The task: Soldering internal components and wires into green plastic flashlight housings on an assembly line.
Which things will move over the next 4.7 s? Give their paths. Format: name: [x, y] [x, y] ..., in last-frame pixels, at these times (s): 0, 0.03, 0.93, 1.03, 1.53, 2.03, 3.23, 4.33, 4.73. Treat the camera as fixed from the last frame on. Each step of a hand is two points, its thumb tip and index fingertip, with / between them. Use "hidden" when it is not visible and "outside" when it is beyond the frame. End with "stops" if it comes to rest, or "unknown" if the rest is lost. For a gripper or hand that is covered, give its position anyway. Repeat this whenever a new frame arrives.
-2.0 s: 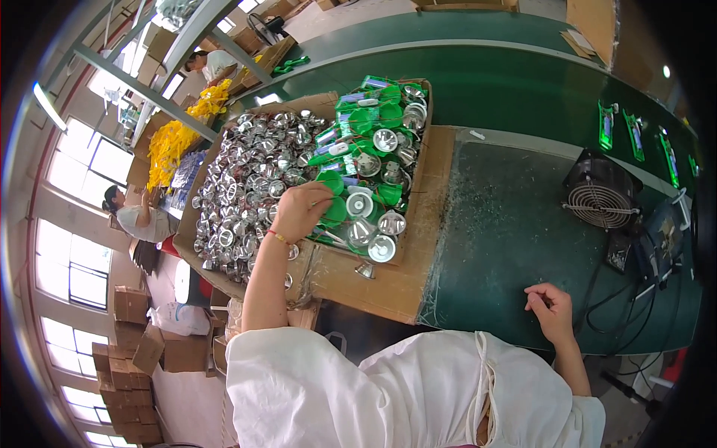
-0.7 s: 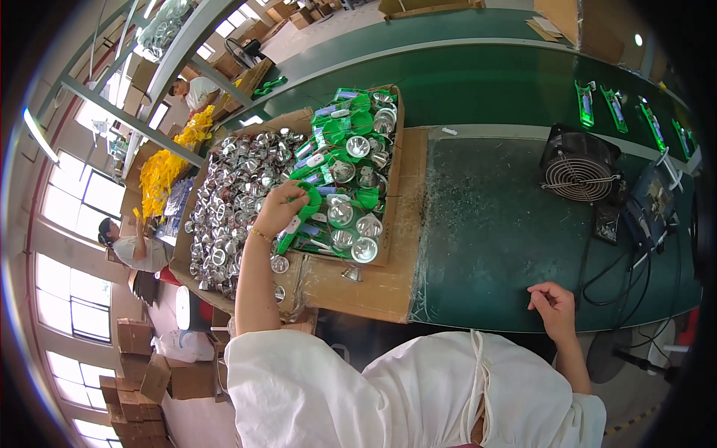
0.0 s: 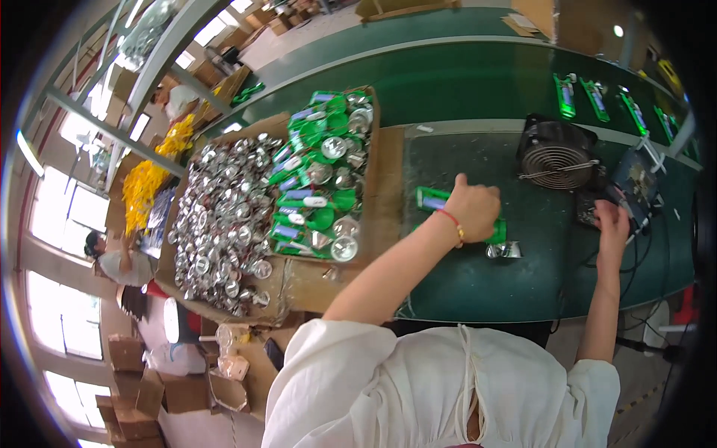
green flashlight housing: [454, 205] [456, 209] [467, 207] [467, 207] [481, 219] stops
green flashlight housing: [491, 231] [493, 235] [466, 274] stops
soldering iron: [620, 213] [620, 213] [626, 195] [635, 199] [605, 255] [556, 243] [549, 236] [550, 244] [549, 246]
left hand: [479, 216]/[474, 216] [483, 221]/[479, 220] [444, 288]/[455, 259] [446, 281]/[454, 246] [464, 228]/[472, 199] [477, 224]/[481, 217] [475, 227]/[475, 224] [477, 232]/[481, 225] [477, 235]/[481, 229]
right hand: [603, 204]/[607, 194] [603, 203]/[605, 194] [604, 185]/[607, 189] [608, 192]/[612, 195] [587, 270]/[589, 268] [537, 257]/[542, 254] [540, 253]/[543, 252] [535, 256]/[540, 258] [531, 257]/[536, 258]

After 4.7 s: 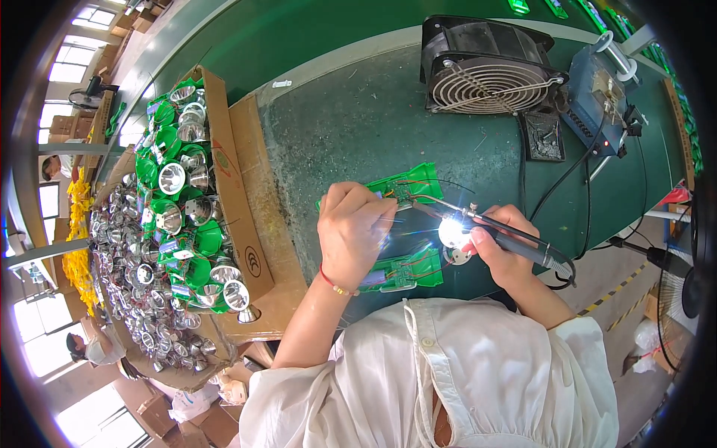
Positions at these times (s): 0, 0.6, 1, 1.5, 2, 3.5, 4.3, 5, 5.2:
green flashlight housing: [392, 188] [388, 192] [376, 199] [374, 193] [382, 191] [314, 77] [313, 28] stops
green flashlight housing: [398, 273] [398, 273] [398, 273] [398, 273] [398, 273] [398, 273] [394, 269] [407, 202] [407, 200]
soldering iron: [499, 235] [509, 227] [521, 208] [509, 223] [502, 226] [530, 198] [525, 220] [510, 248] [503, 241]
left hand: [390, 209]/[391, 203] [389, 201]/[391, 195] [364, 219]/[376, 180] [360, 202]/[363, 193] [383, 201]/[384, 195] [311, 122]/[297, 94] [361, 289]/[367, 244] [400, 212]/[401, 205] [396, 208]/[396, 204]
right hand: [474, 228]/[480, 224] [493, 221]/[497, 215] [512, 203]/[514, 198] [493, 217]/[496, 212] [482, 218]/[487, 213] [522, 191]/[523, 189] [524, 213]/[522, 205] [500, 242]/[504, 235] [488, 234]/[492, 227]

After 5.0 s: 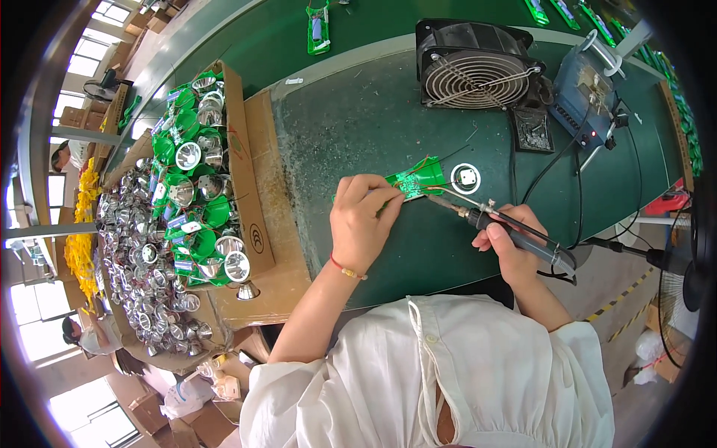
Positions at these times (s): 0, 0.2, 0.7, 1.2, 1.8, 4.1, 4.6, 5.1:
green flashlight housing: [403, 185] [403, 184] [404, 185] [404, 185] [389, 189] [400, 187] stops
left hand: [397, 196]/[398, 189] [394, 193]/[394, 189] [395, 194]/[394, 191] [394, 192]/[394, 189] [328, 238]/[328, 218] [400, 202]/[399, 200] unknown
right hand: [491, 222]/[495, 218] [480, 215]/[484, 210] [476, 209]/[477, 206] [494, 210]/[495, 206] [507, 215]/[508, 208] [483, 214]/[486, 212] stops

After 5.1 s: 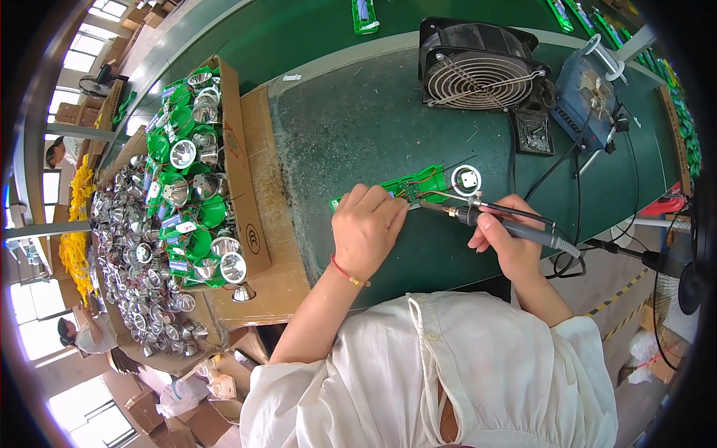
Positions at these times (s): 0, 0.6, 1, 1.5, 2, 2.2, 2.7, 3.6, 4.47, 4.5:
green flashlight housing: [399, 189] [403, 189] [395, 188] [294, 29] [321, 30] stops
green flashlight housing: hidden hidden hidden hidden hidden [164, 184] [170, 169] [381, 188] stops
green flashlight housing: hidden hidden hidden hidden hidden hidden hidden [363, 225] [390, 228] [390, 228]
soldering iron: [499, 223] [559, 209] [555, 205] [505, 220] [506, 199] [503, 199] [505, 208] [538, 201] [531, 214] [529, 215]
left hand: [401, 204]/[400, 203] [399, 202]/[397, 201] [377, 210]/[382, 182] [302, 56]/[282, 57] [201, 81]/[205, 76] [145, 185]/[150, 166] [173, 177]/[170, 169] [413, 231]/[413, 219] [335, 193]/[330, 166] [339, 196]/[336, 174]
right hand: [483, 214]/[485, 213] [554, 193]/[562, 184] [547, 199]/[552, 190] [484, 214]/[491, 202] [500, 200]/[500, 192] [497, 197]/[496, 189] [498, 202]/[497, 194] [537, 201]/[537, 193] [525, 215]/[528, 202] [521, 216]/[524, 203]

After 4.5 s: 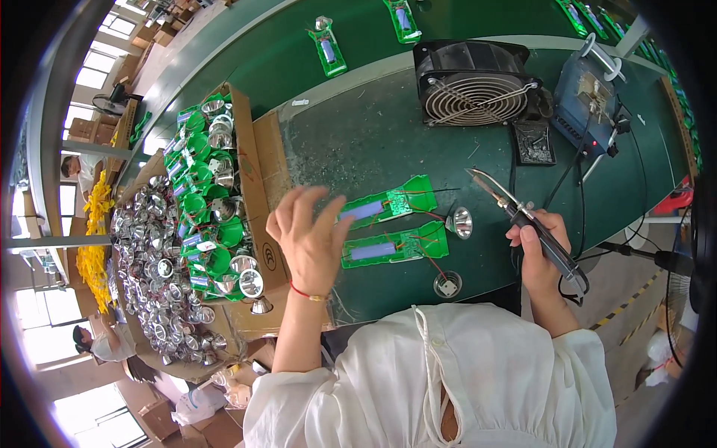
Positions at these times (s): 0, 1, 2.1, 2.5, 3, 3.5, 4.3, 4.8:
soldering iron: [530, 226] [481, 235] [491, 232] [489, 233] [496, 230] [498, 232] [501, 232] [505, 227]
left hand: [347, 216]/[343, 196] [383, 210]/[381, 208] [355, 219]/[350, 214] [324, 236]/[315, 228] [334, 229]/[332, 224] [322, 226]/[317, 220] [336, 215]/[333, 210] [330, 223]/[329, 213]
right hand: [522, 228]/[525, 215] [460, 230]/[464, 224] [481, 228]/[484, 222] [483, 226]/[485, 221] [488, 227]/[490, 222] [491, 226]/[493, 221] [494, 226]/[495, 221] [498, 220]/[500, 215]

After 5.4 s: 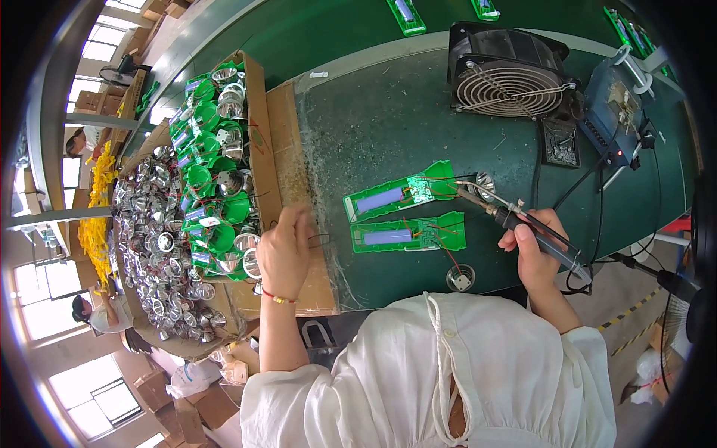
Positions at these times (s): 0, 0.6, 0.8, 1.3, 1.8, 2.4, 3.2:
green flashlight housing: [400, 193] [400, 193] [400, 193] [411, 192] [412, 192] [409, 193] [360, 77]
soldering iron: [524, 228] [520, 234] [508, 233] [509, 232] [509, 235] [514, 233] [538, 216]
left hand: [310, 218]/[310, 205] [359, 202]/[362, 191] [390, 194]/[389, 184] [413, 209]/[410, 204] [411, 210]/[410, 205] [412, 210]/[410, 207] [357, 96]/[339, 86]
right hand: [519, 223]/[519, 218] [513, 228]/[515, 221] [502, 229]/[507, 222] [494, 225]/[499, 222] [492, 226]/[496, 224] [502, 225]/[506, 222] [534, 209]/[535, 205]

